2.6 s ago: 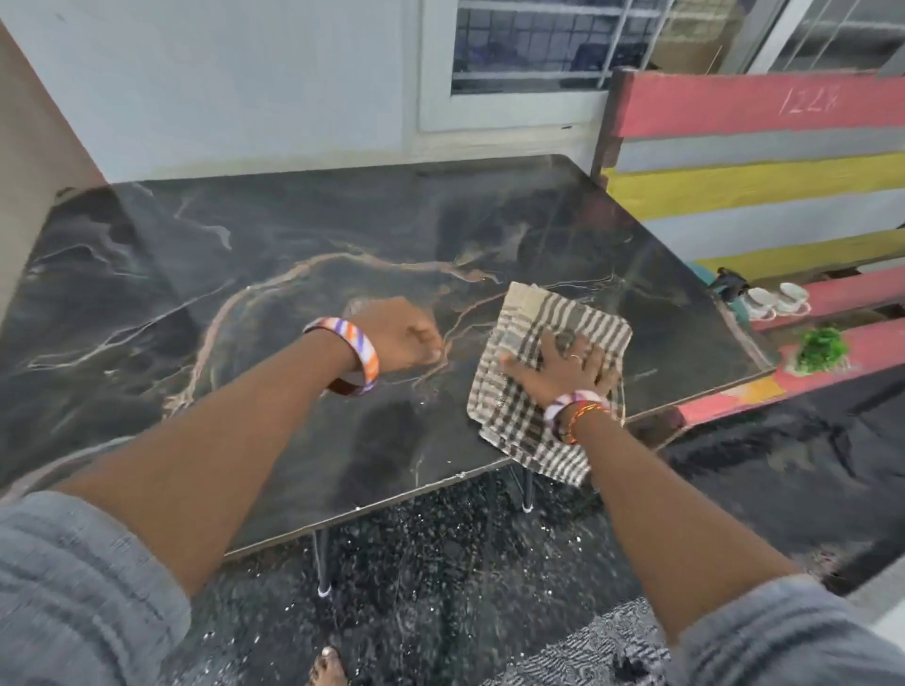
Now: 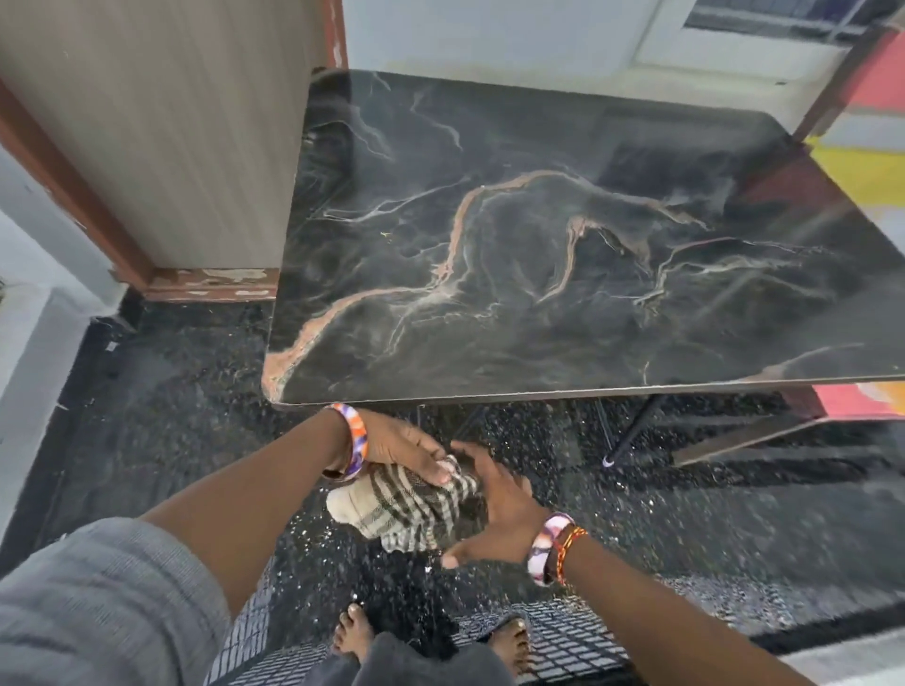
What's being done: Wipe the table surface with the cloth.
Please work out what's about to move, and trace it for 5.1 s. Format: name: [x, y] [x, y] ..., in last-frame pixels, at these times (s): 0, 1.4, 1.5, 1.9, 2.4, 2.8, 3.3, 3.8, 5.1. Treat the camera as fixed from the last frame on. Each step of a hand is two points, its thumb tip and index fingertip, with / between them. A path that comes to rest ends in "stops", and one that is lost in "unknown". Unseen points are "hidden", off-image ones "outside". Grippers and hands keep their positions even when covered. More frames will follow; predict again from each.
checkered cloth: [407, 506] [675, 503] [683, 485] [829, 218] [730, 281] [766, 256] [759, 174] [623, 148] [622, 223]
left hand: [447, 492]/[445, 491] [624, 468]/[599, 453] [663, 466]/[632, 439] [851, 207]/[813, 213] [712, 230]/[695, 230] [726, 176]/[717, 175] [684, 115]/[678, 119] [604, 110]/[596, 104] [555, 175]/[557, 167]
right hand: [443, 556]/[451, 444] [710, 495]/[764, 496] [746, 474]/[795, 479] outside [733, 244]/[756, 226] [772, 209]/[803, 207] [769, 133]/[779, 126] [611, 118]/[595, 104] [615, 209]/[598, 189]

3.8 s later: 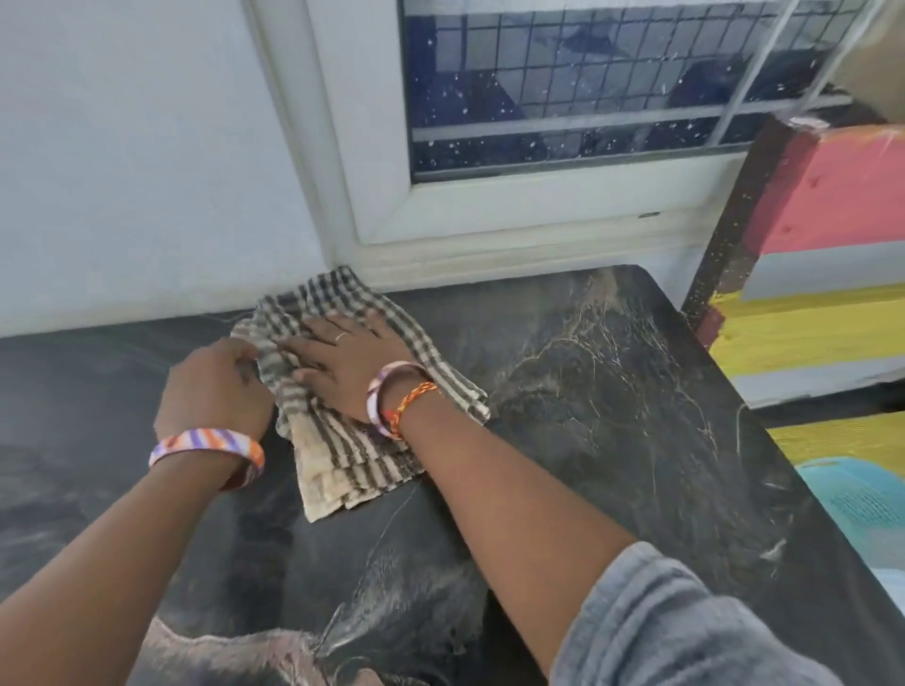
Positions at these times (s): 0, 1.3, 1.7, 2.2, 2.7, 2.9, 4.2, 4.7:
checkered cloth: [353, 393] outside outside outside outside outside [133, 538] outside
left hand: [248, 375]/[258, 348] outside/[52, 590] outside/[304, 678] outside outside outside outside outside
right hand: [299, 361]/[285, 329] outside/[136, 643] outside/[630, 660] outside outside unknown

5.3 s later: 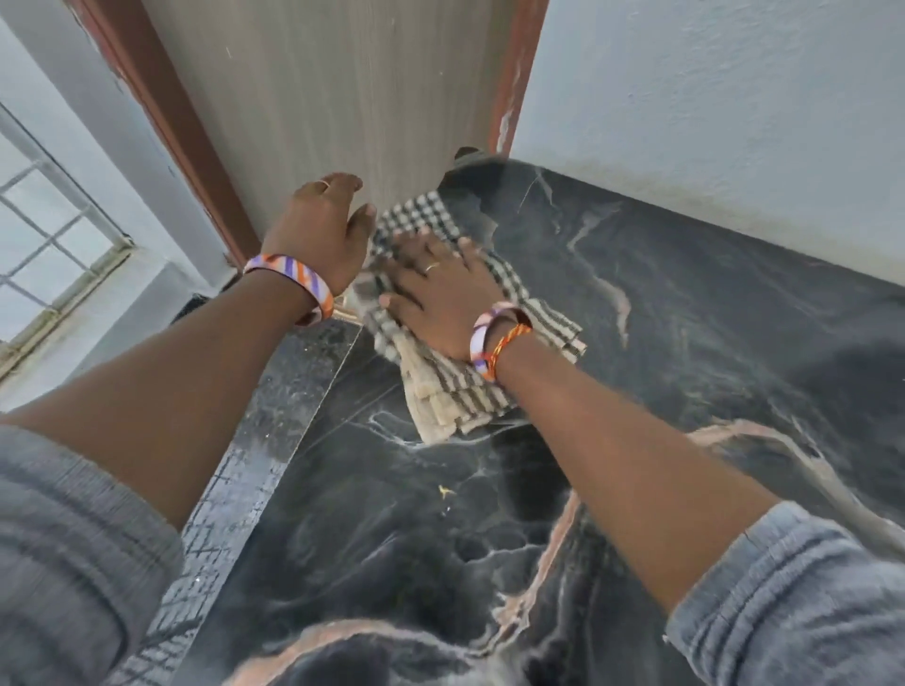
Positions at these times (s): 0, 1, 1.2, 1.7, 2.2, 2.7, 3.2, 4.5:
checkered cloth: [452, 325] outside outside outside [490, 483] [307, 650] outside outside
left hand: [365, 208]/[352, 184] [657, 479]/[656, 388] [755, 662]/[753, 539] [449, 630]/[453, 513] [147, 480]/[199, 410] [144, 477]/[177, 444] outside/[346, 636] outside
right hand: [387, 289]/[378, 249] outside outside outside [466, 438]/[518, 392] [194, 600]/[229, 535] outside unknown

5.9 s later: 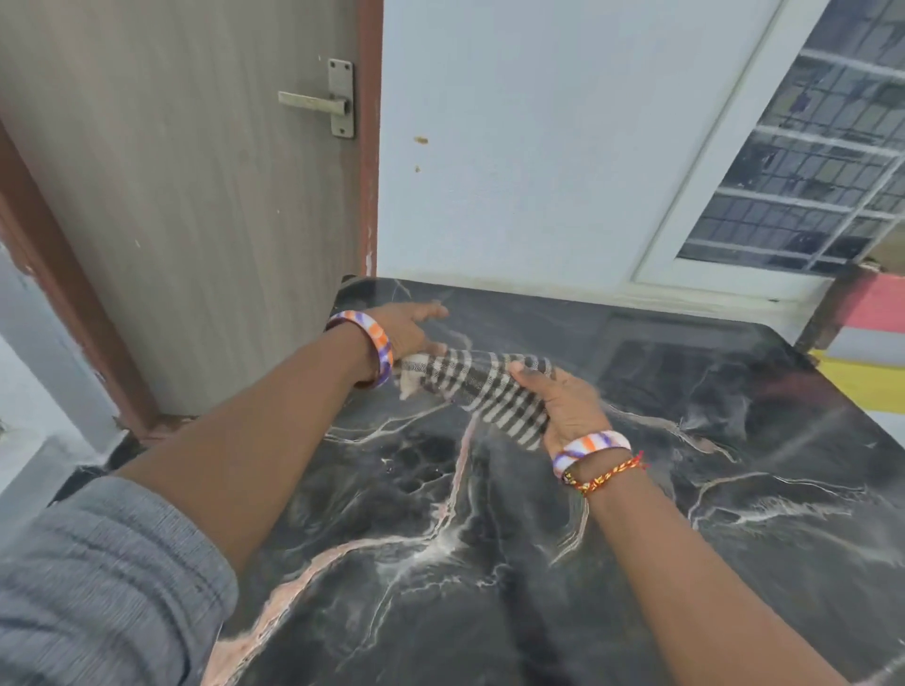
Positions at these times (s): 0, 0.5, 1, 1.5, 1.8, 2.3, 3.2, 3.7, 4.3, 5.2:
checkered cloth: [488, 389] [557, 402] [467, 470] [373, 388] [380, 321] [583, 315] [837, 402] [683, 403] [354, 442] outside
left hand: [453, 350]/[454, 311] [512, 402]/[471, 400] [408, 395]/[389, 405] [266, 361]/[274, 357] [305, 314]/[306, 303] [548, 302]/[545, 301] [693, 334]/[693, 342] [555, 343]/[558, 350] [234, 422]/[242, 411] [710, 504]/[703, 494]
right hand: [501, 371]/[504, 365] [567, 405]/[584, 398] [474, 388]/[524, 388] [310, 405]/[300, 376] [329, 318]/[318, 300] [545, 306]/[534, 292] [799, 379]/[803, 366] [635, 380]/[637, 360] [286, 466]/[262, 438] outside/[896, 503]

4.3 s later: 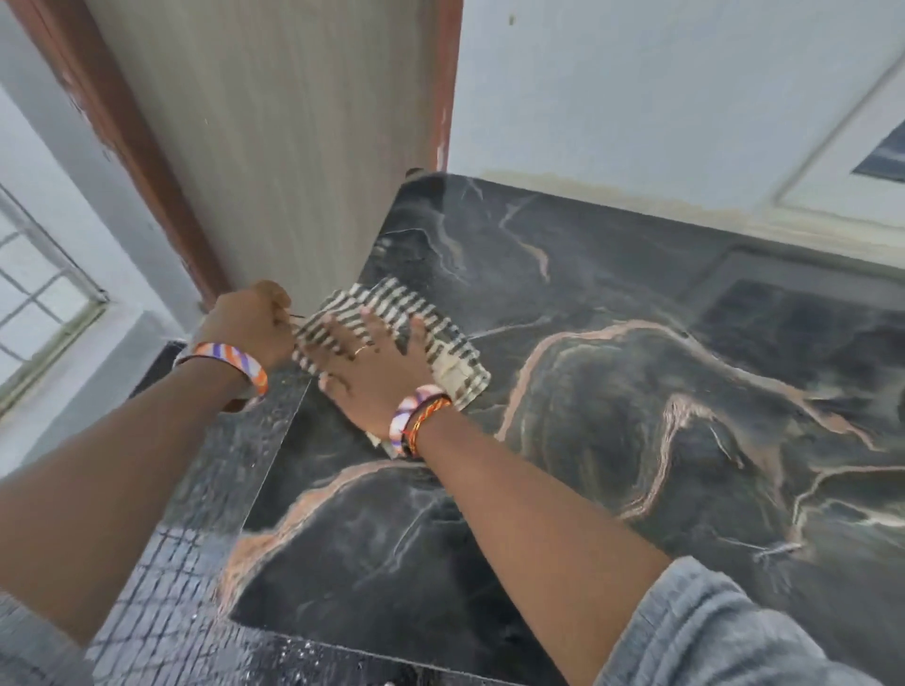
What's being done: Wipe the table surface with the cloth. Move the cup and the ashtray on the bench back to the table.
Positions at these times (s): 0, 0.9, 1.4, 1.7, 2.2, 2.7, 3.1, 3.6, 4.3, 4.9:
checkered cloth: [399, 356] outside outside outside [467, 606] outside outside outside outside outside
left hand: [274, 316]/[285, 307] [836, 500]/[824, 485] [792, 539]/[792, 525] [598, 517]/[609, 490] [273, 473]/[270, 494] [154, 598]/[166, 647] outside outside outside outside
right hand: [324, 371]/[302, 338] outside outside outside/[832, 621] [400, 678]/[404, 563] outside outside outside outside outside

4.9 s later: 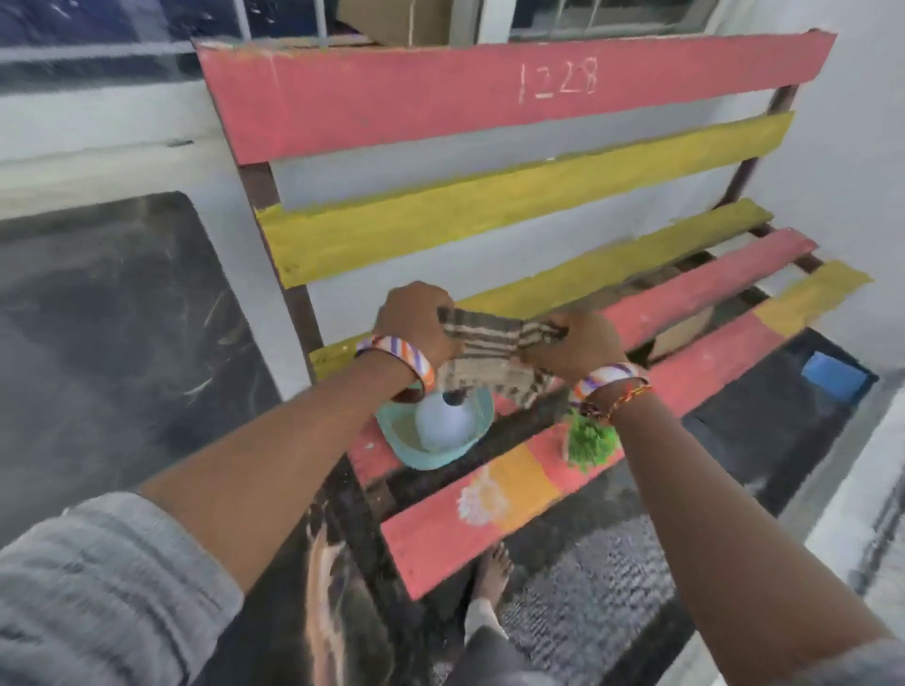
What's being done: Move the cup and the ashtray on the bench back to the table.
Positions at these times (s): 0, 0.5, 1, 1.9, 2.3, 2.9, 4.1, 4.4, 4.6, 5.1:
checkered cloth: [492, 354] [419, 323] [406, 386] [407, 386] [407, 386] [407, 386] hidden hidden hidden hidden
white ceramic cup: [533, 358] [533, 358] [533, 358] [539, 346] [541, 341] [235, 394] hidden outside hidden hidden
white ceramic cup: [575, 340] [575, 340] [575, 340] [575, 340] [578, 331] [362, 295] outside outside hidden hidden
left hand: [465, 333]/[455, 315] [402, 303]/[398, 310] [400, 386]/[390, 377] [565, 359]/[529, 338] [549, 352]/[534, 325] [271, 401]/[247, 339] outside outside outside outside
right hand: [516, 352]/[527, 346] [437, 305]/[438, 307] [438, 365]/[425, 354] [573, 356]/[562, 315] [580, 341]/[565, 318] [340, 324]/[335, 266] outside outside outside outside

